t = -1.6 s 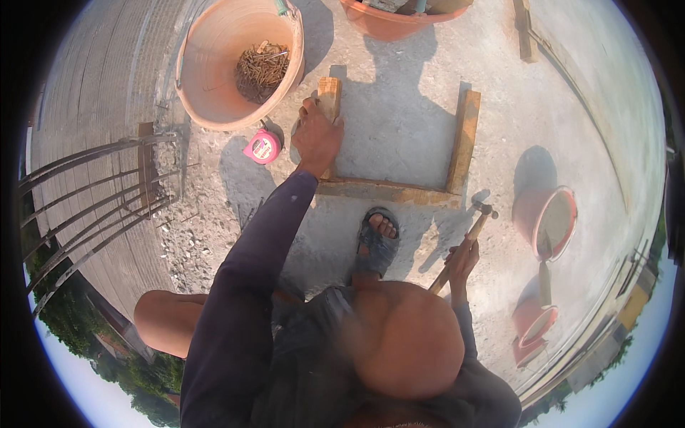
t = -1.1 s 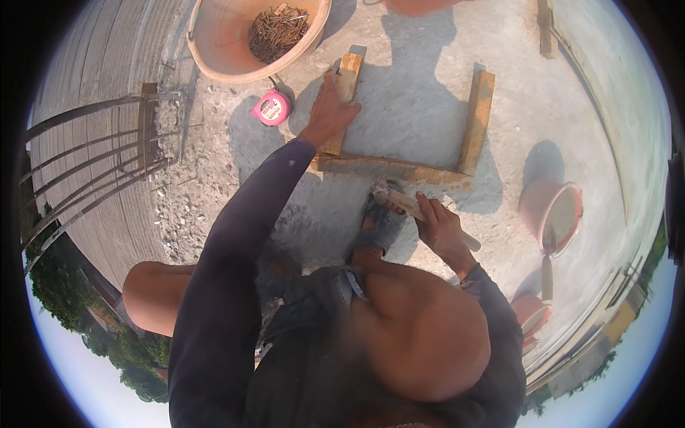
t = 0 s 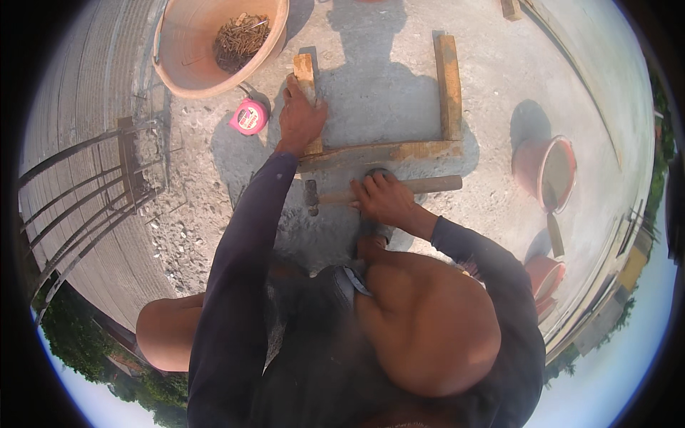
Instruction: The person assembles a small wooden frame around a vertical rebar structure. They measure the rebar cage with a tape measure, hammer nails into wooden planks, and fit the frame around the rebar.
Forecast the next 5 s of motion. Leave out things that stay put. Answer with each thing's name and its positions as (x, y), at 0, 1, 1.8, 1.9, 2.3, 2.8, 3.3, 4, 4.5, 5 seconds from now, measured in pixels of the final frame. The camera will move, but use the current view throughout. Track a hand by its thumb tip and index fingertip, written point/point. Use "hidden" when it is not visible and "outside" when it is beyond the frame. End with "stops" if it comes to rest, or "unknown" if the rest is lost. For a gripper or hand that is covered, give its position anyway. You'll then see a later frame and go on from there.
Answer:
U-shaped wooden frame: (380, 154) (379, 154) (379, 154) (379, 154) (379, 154) (379, 154) (379, 154) (379, 154) (384, 153) (396, 152)
wooden-handled hammer: (375, 192) (464, 190) (465, 196) stops
pink tape measure: (249, 117) (248, 117) (339, 193) (359, 196) (422, 200) (497, 130) (492, 131) (509, 112) (481, 138) (481, 138)
left hand: (319, 99)/(286, 73) (279, 122)/(255, 110) (356, 204)/(340, 161) (375, 199)/(360, 164) (393, 198)/(390, 186) (315, 137)/(315, 133) (307, 142)/(311, 136) (319, 80)/(306, 68) (299, 150)/(309, 152) (305, 159)/(306, 155)
right hand: (354, 198)/(358, 176) (463, 195)/(472, 193) (347, 218)/(335, 171) (364, 221)/(353, 176) (428, 206)/(427, 178) (496, 142)/(501, 121) (493, 139)/(498, 120) (501, 118)/(521, 107) (427, 101)/(451, 83) (286, 101)/(325, 61)

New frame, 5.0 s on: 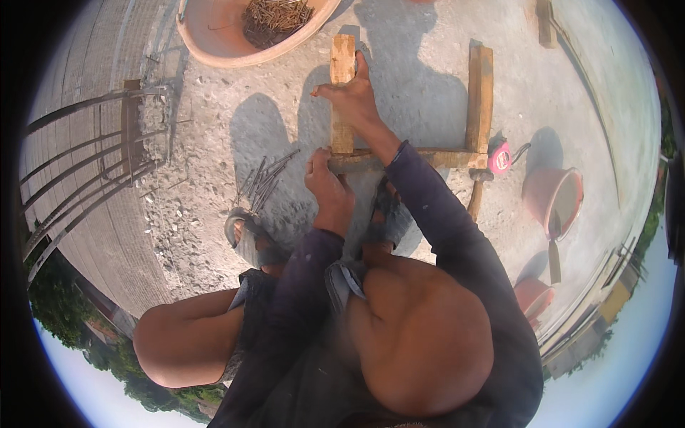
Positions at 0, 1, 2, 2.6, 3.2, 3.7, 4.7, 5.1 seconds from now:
U-shaped wooden frame: (417, 158) (382, 169) (418, 165) (419, 172) (384, 168) (400, 169) (430, 169) (431, 147)
left hand: (324, 151)/(324, 147) (316, 160)/(321, 157) (307, 160)/(319, 156) (315, 159)/(328, 157) (344, 131)/(341, 129) (354, 122)/(354, 132) (355, 126)/(364, 134) (327, 115)/(334, 126)
right hand: (314, 86)/(361, 52) (314, 75)/(322, 54) (297, 98)/(326, 58) (322, 94)/(358, 65) (327, 73)/(348, 53) (405, 197)/(412, 159) (478, 188)/(444, 137) (484, 176)/(444, 114)

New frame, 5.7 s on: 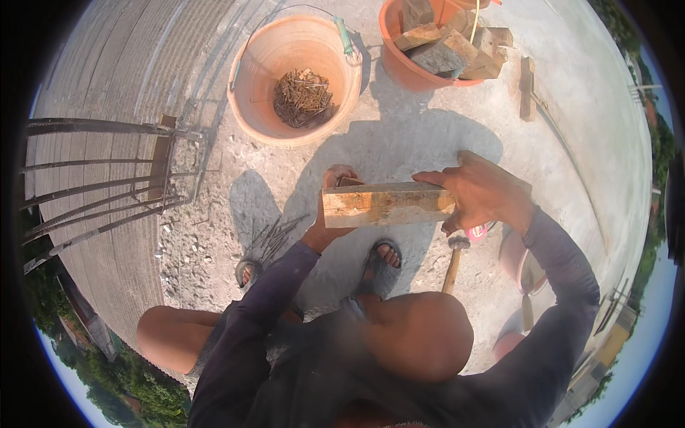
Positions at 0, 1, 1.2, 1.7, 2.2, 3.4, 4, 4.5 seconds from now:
U-shaped wooden frame: (412, 202) (413, 225) (415, 204) (422, 191) (425, 185) (433, 185) (444, 186) (429, 180)
wooden-handled hammer: (453, 267) (453, 267) (453, 267) (454, 270) (454, 279) (583, 236) (456, 233) (529, 207)
left hand: (375, 203)/(353, 173) (370, 260)/(341, 185) (362, 240)/(323, 167) (366, 225)/(322, 161) (371, 215)/(322, 151) (385, 206)/(337, 151) (392, 213)/(341, 162) (387, 209)/(332, 161)
right hand: (455, 232)/(423, 180) (460, 255)/(446, 181) (471, 223)/(478, 152) (439, 279)/(463, 269) (448, 295)/(444, 289) (510, 302)/(526, 226) (453, 287)/(477, 229) (460, 288)/(495, 227)

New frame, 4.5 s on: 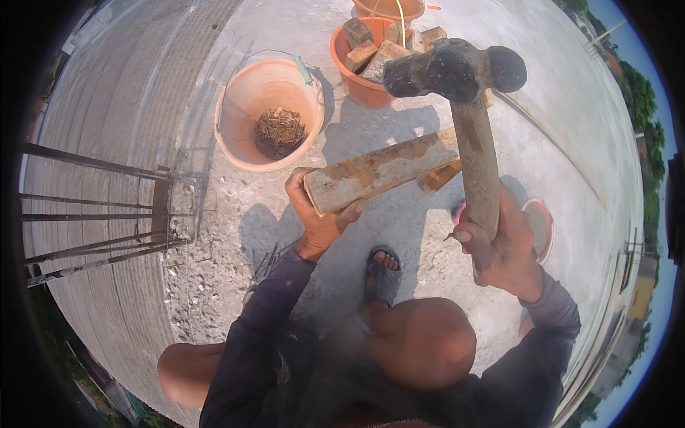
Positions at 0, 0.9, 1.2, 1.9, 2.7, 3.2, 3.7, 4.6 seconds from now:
U-shaped wooden frame: (394, 167) (408, 175) (411, 204) (400, 264) (373, 238) (364, 242) (372, 242) (372, 242)
wooden-handled hammer: (475, 150) (447, 276) stops
pink tape measure: (459, 214) (459, 214) (459, 214) (459, 214) (459, 214) (461, 220) (462, 217) (481, 218)
left hand: (366, 204)/(310, 170) (353, 229)/(308, 187) (337, 255)/(313, 215) (311, 269)/(315, 262) (300, 219)/(296, 205) (413, 248)/(420, 232) (419, 249)/(417, 236) (320, 218)/(327, 214)
right hand: (439, 239)/(454, 178) (430, 281)/(443, 273) (475, 250)/(470, 248) (465, 222)/(472, 190) (448, 203)/(468, 183) (459, 214)/(476, 195) (450, 225)/(473, 199) (481, 244)/(466, 207)

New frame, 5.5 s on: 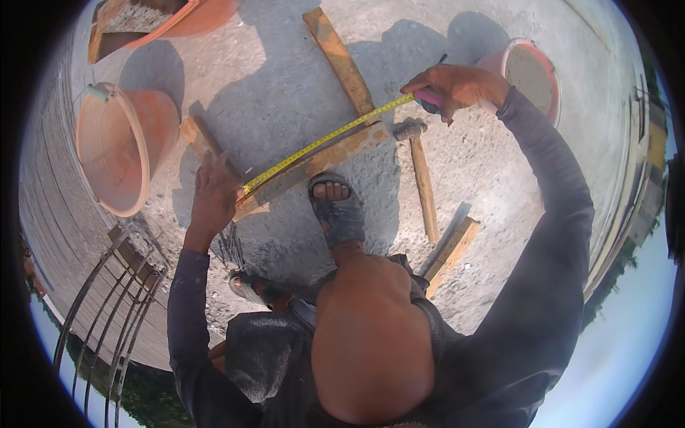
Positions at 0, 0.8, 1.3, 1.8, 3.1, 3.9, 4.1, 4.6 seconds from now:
wooden-handled hammer: (422, 179) (422, 179) (422, 179) (422, 179) (431, 182) outside outside outside
pink tape measure: (430, 100) (426, 67) (424, 51) stops
left hand: (233, 193)/(238, 184) (368, 153)/(351, 134) (369, 150)/(353, 138) (370, 152)/(355, 138) (390, 132)/(381, 99) (392, 132)/(381, 98) (392, 133)/(382, 102) (396, 137)/(385, 104)
right hand: (426, 97)/(405, 91) (373, 43)/outside (306, 42)/(306, 4) (298, 44)/(295, 10) (434, 197)/(434, 190) outside outside (409, 7)/outside

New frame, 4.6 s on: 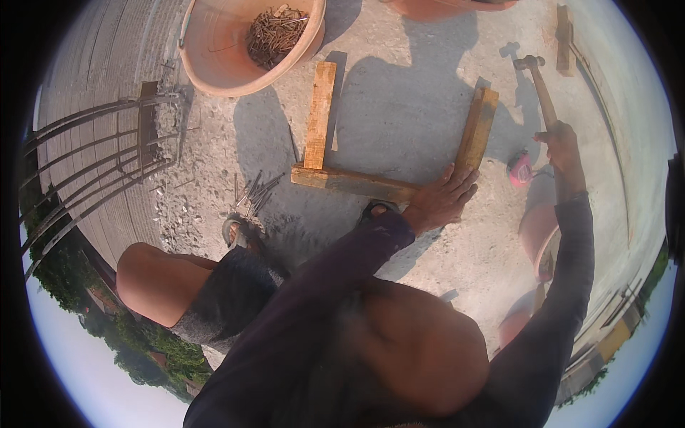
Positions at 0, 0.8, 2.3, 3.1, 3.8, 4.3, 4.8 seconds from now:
U-shaped wooden frame: (375, 186) (404, 177) (404, 177) (404, 177) (390, 182) (390, 194) (325, 234)
wooden-handled hammer: (546, 107) (464, 227) (387, 259) (376, 275) stops
metal nail: hidden hidden (167, 185) (153, 182) (261, 161) hidden hidden
left hand: (461, 215)/(474, 187) (326, 156)/(303, 139) (163, 186)/(164, 184) (148, 188)/(149, 185) (271, 157)/(266, 151) (329, 165)/(307, 137) (255, 236)/(231, 217)
right hand: (537, 136)/(546, 134) (472, 199)/(480, 195) (501, 192)/(512, 184) (506, 184)/(519, 177) (469, 170)/(495, 169) (459, 181)/(474, 173) (377, 188)/(394, 161)

